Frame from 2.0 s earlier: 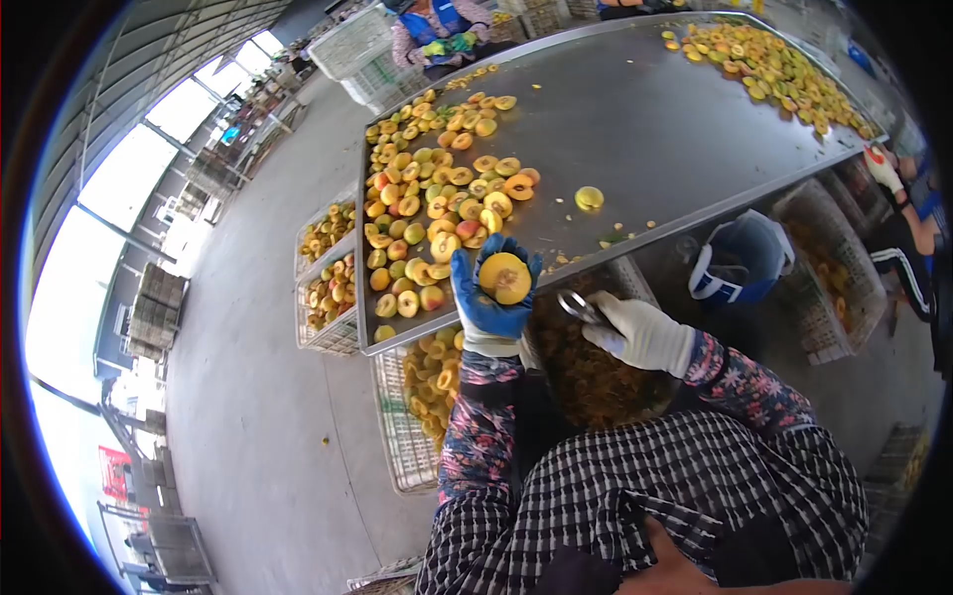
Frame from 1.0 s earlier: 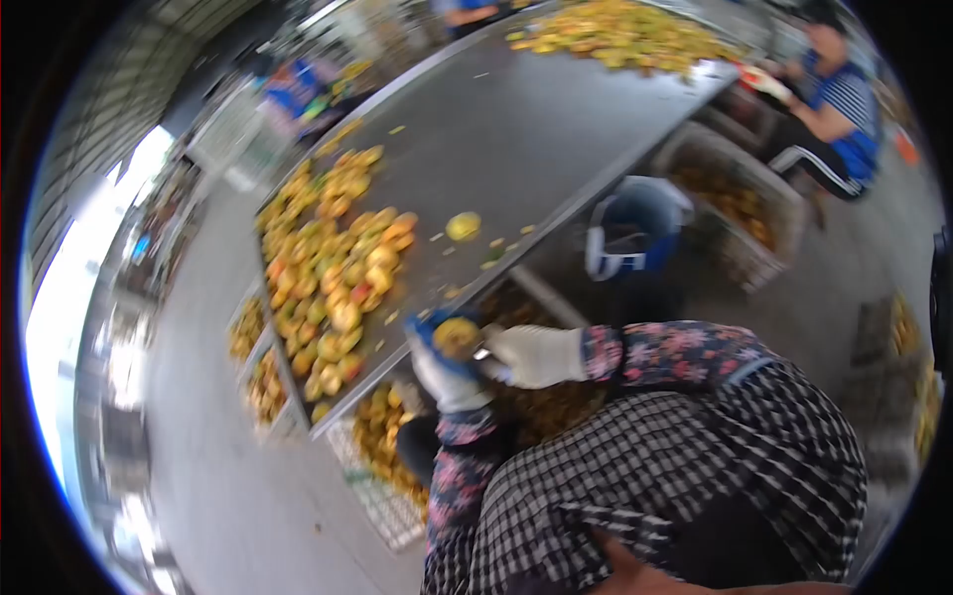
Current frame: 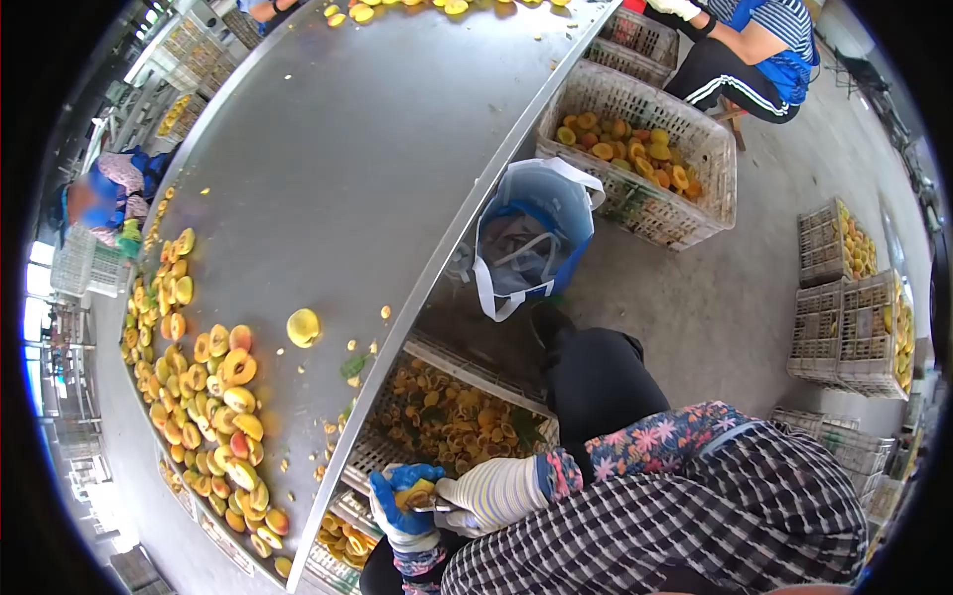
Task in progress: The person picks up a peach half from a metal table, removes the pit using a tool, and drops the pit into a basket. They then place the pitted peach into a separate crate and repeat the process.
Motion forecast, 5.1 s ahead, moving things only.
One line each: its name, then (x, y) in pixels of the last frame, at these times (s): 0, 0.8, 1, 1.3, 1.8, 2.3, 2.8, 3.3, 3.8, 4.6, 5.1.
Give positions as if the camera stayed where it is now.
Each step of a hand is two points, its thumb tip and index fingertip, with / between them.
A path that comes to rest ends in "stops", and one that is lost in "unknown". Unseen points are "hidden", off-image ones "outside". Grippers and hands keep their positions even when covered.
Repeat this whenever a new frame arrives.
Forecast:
metal pitting tool: (436, 504) (404, 481) (402, 499) (406, 521) (429, 503) (429, 490) (414, 494) (329, 561) (332, 543) (370, 551) (375, 546)
yellow peach half: (415, 495) (389, 470) (383, 483) (377, 501) (315, 576) hidden hidden hidden hidden hidden hidden
yellow peach half: (258, 495) (258, 495) (258, 495) (258, 495) (258, 495) (242, 469) (237, 488) (313, 539) (321, 535) (346, 544) (348, 540)
left hand: (370, 477)/(405, 482) (346, 463)/(378, 446) (334, 475)/(375, 463) (330, 498)/(355, 482) (283, 575)/(288, 562) (234, 478)/(221, 479) (224, 496)/(222, 478) (291, 574)/(270, 529) (296, 573)/(286, 529) (308, 573)/(307, 548) (316, 569)/(318, 546)
right hand: (452, 523)/(454, 504) (405, 494)/(419, 505) (414, 511)/(424, 520) (428, 538)/(425, 523) (454, 516)/(447, 488) (448, 504)/(448, 475) (437, 510)/(428, 482) (363, 574)/(340, 553) (367, 563)/(348, 541) (396, 564)/(388, 548) (394, 558)/(387, 543)

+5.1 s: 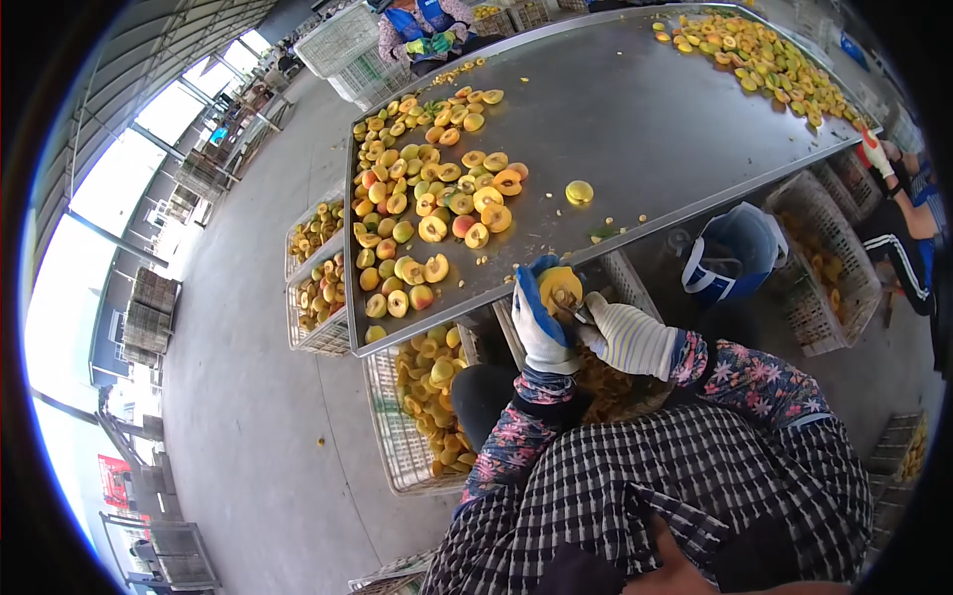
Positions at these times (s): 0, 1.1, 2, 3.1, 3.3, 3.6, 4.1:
metal pitting tool: (575, 308) (585, 308) (602, 344) (604, 324) (596, 302) (575, 303) (579, 321)
yellow peach half: (560, 290) (578, 283) hidden hidden hidden hidden hidden
yellow peach half: (496, 217) (496, 217) (496, 217) (519, 301) (536, 299) (555, 294) (565, 306)
left hand: (532, 277)/(550, 265) (548, 255)/(571, 255) (468, 231)/(459, 230) (485, 283)/(510, 274) (493, 284)/(525, 271) (532, 282)/(547, 269) (542, 281)/(563, 283)
right hand: (578, 329)/(586, 312) (585, 325)/(585, 335) (614, 355)/(615, 343) (612, 341)/(595, 310) (600, 320)/(597, 286) (581, 325)/(589, 308) (584, 343)/(588, 321)

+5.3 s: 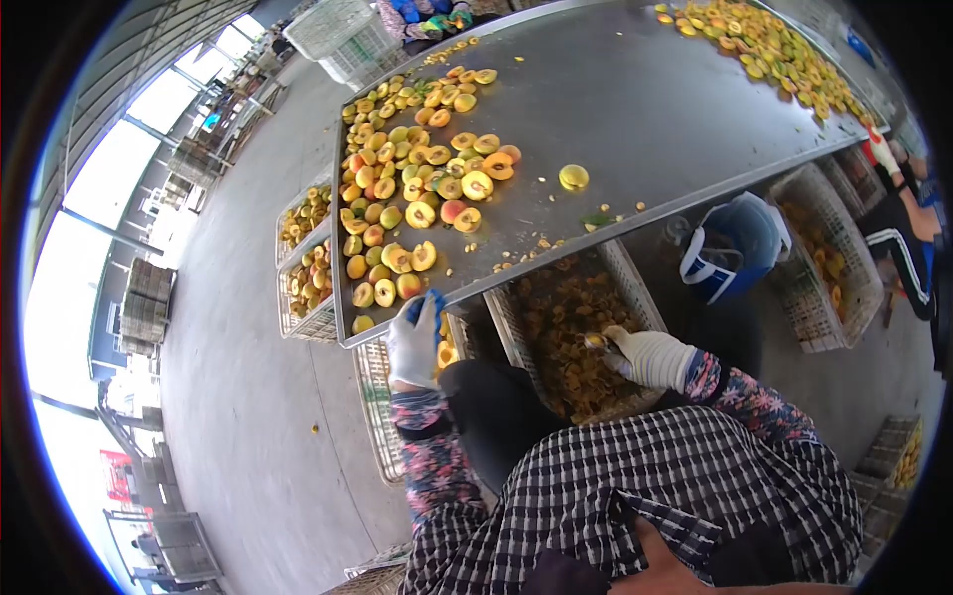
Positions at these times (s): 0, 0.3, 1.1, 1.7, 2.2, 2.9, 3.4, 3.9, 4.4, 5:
metal pitting tool: (602, 345) (595, 346) (591, 325) (573, 241) (584, 290) (581, 312) (580, 307) (580, 313) (586, 323) (600, 348)
yellow peach half: (476, 184) (476, 184) (490, 188) (558, 278) (563, 279) (568, 301) (572, 291) (575, 296) (585, 299) (440, 355)
left hand: (434, 297)/(436, 296) (431, 245)/(426, 242) (494, 181)/(493, 171) (571, 282)/(556, 244) (568, 274)/(557, 240) (582, 297)/(576, 269) (542, 259)/(570, 264) (551, 259)/(577, 270) (563, 259)/(589, 276) (418, 295)/(415, 290)
right hand: (611, 357)/(612, 335) (608, 361)/(596, 331) (598, 346)/(597, 324) (571, 280)/(573, 256) (585, 315)/(598, 286) (588, 338)/(580, 339) (575, 327)/(575, 320) (577, 324)/(573, 342) (595, 316)/(601, 352) (613, 360)/(603, 337)

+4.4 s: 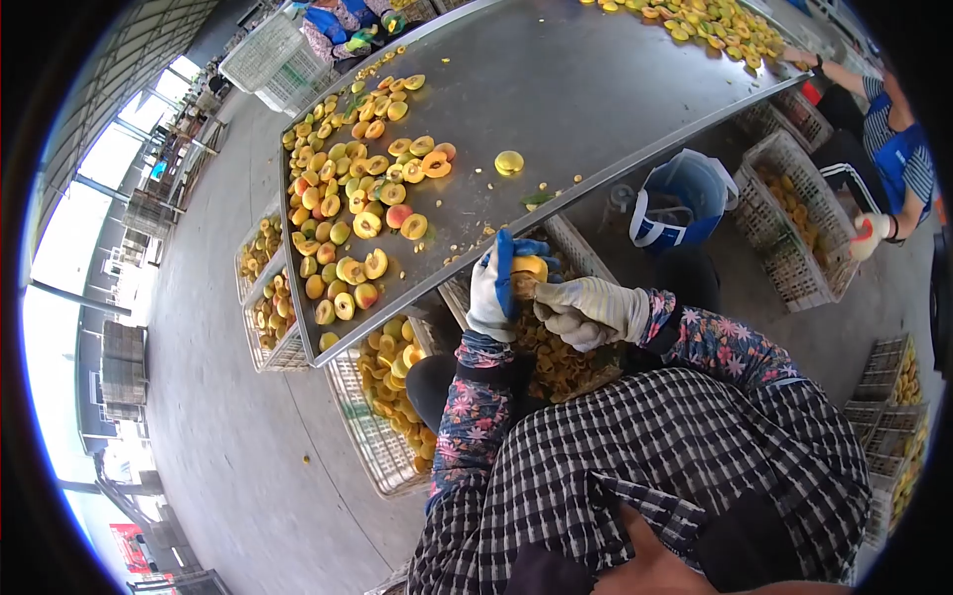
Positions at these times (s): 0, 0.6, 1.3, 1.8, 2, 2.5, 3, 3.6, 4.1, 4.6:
metal pitting tool: (532, 292) (557, 320) (552, 315) (503, 240) (494, 252) (509, 275) (499, 274) (500, 278) (544, 292) (558, 323)
yellow peach half: (529, 271) (402, 353) hidden hidden hidden hidden hidden hidden hidden hidden
orange peach half: (436, 164) (436, 164) (451, 184) (462, 242) (469, 245) (485, 261) (488, 253) (490, 262) (424, 283) hidden
left hand: (499, 235)/(529, 248) (371, 297)/(368, 294) (460, 180)/(445, 179) (433, 228)/(451, 212) (436, 238)/(459, 218) (468, 244)/(480, 236) (447, 224)/(491, 227) (457, 229)/(498, 239) (376, 262)/(409, 251) (406, 397)/(388, 398)
right hand: (539, 283)/(552, 317) (573, 329)/(559, 309) (568, 326)/(563, 313) (515, 267)/(518, 238) (504, 277)/(510, 247) (520, 297)/(516, 273) (511, 300)/(500, 283) (502, 292)/(509, 309) (546, 306)/(553, 297) (569, 336)/(570, 324)

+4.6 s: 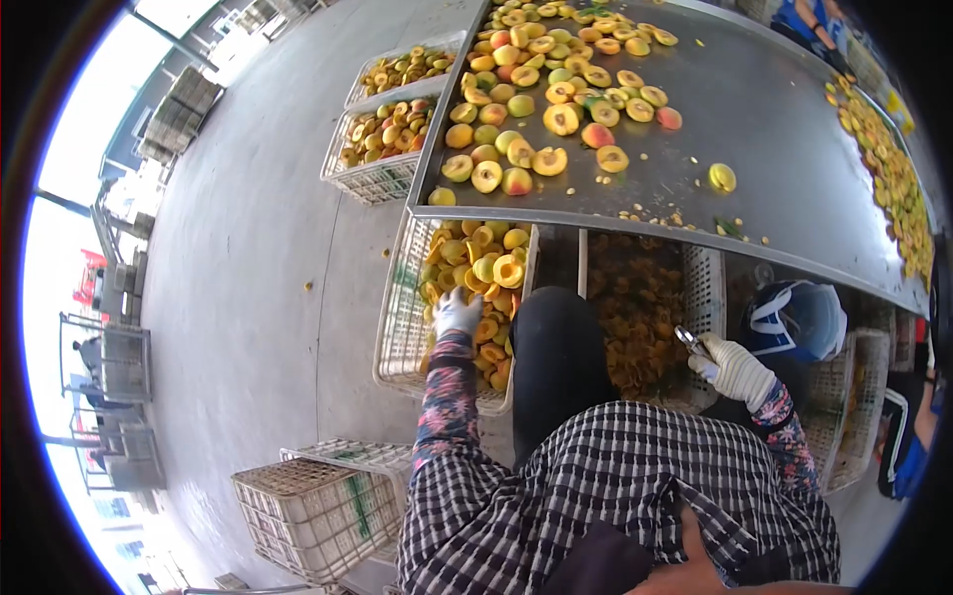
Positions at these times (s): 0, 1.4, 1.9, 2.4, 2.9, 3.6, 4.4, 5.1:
metal pitting tool: (692, 342) (648, 351) (648, 350) (672, 343) (748, 273) (712, 289) (745, 297) (705, 353)
yellow peach half: (549, 161) (549, 161) (549, 161) (616, 188) (714, 241) (726, 270) (734, 273) hidden
left hand: (481, 297)/(458, 286) (452, 323)/(436, 310) (463, 170)/(457, 158) (591, 154)/(581, 144) (696, 187)/(722, 210) (720, 219)/(737, 248) (730, 217)/(745, 249) (564, 180)/(555, 182)
right hand: (696, 361)/(698, 350) (651, 366)/(657, 354) (648, 368)/(651, 350) (670, 368)/(678, 353) (742, 306)/(749, 293) (708, 309)/(710, 302) (747, 314)/(729, 336) (706, 369)/(711, 339)

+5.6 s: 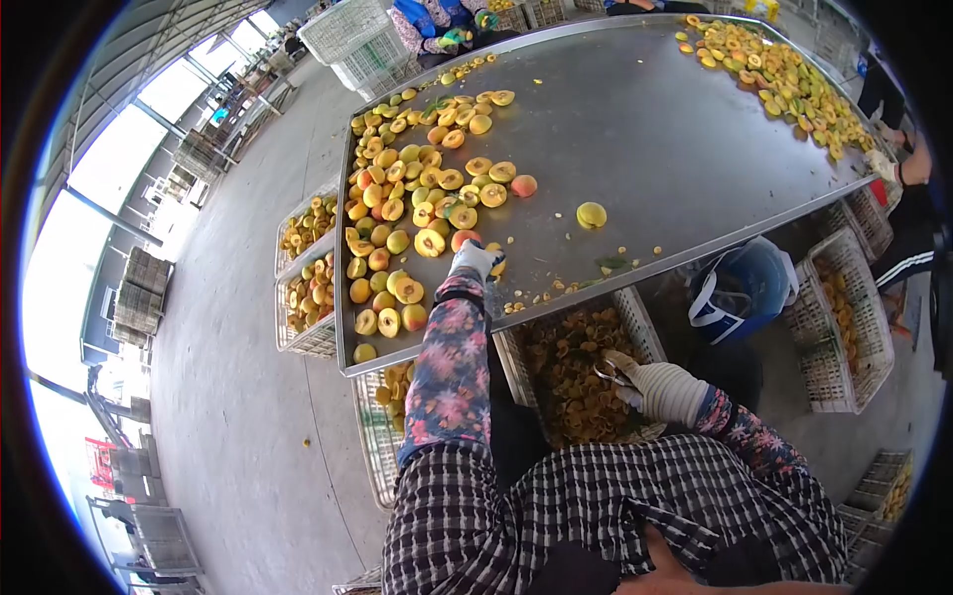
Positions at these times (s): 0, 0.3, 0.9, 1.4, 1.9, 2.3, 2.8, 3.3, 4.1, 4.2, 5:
metal pitting tool: (614, 375) (591, 339) (577, 342) (579, 346) (605, 359) (628, 398) (611, 374) (580, 321) (585, 338) (591, 344) (579, 342)
yellow peach half: (494, 263) (513, 281) (561, 324) (573, 332) (565, 325) hidden hidden hidden hidden hidden hidden
red-skinned peach half: (465, 239) (465, 239) (465, 239) (465, 239) (465, 239) (465, 239) (475, 232) (510, 284) (575, 323) stops
left hand: (501, 248)/(487, 242) (493, 266)/(503, 248) (528, 300)/(563, 295) (545, 291)/(583, 308) (533, 282)/(569, 298) (440, 348)/(426, 330) (490, 233)/(466, 225) (471, 259)/(507, 249) (546, 301)/(575, 293) (539, 305)/(574, 298) (567, 302)/(572, 285)
right hand: (622, 394)/(619, 361) (600, 370)/(602, 342) (586, 358)/(592, 341) (587, 368)/(581, 377) (622, 370)/(610, 399) (630, 415)/(628, 387) (619, 389)/(620, 366) (586, 350)/(591, 322) (590, 364)/(588, 350) (592, 373)/(585, 361) (592, 350)/(591, 378)

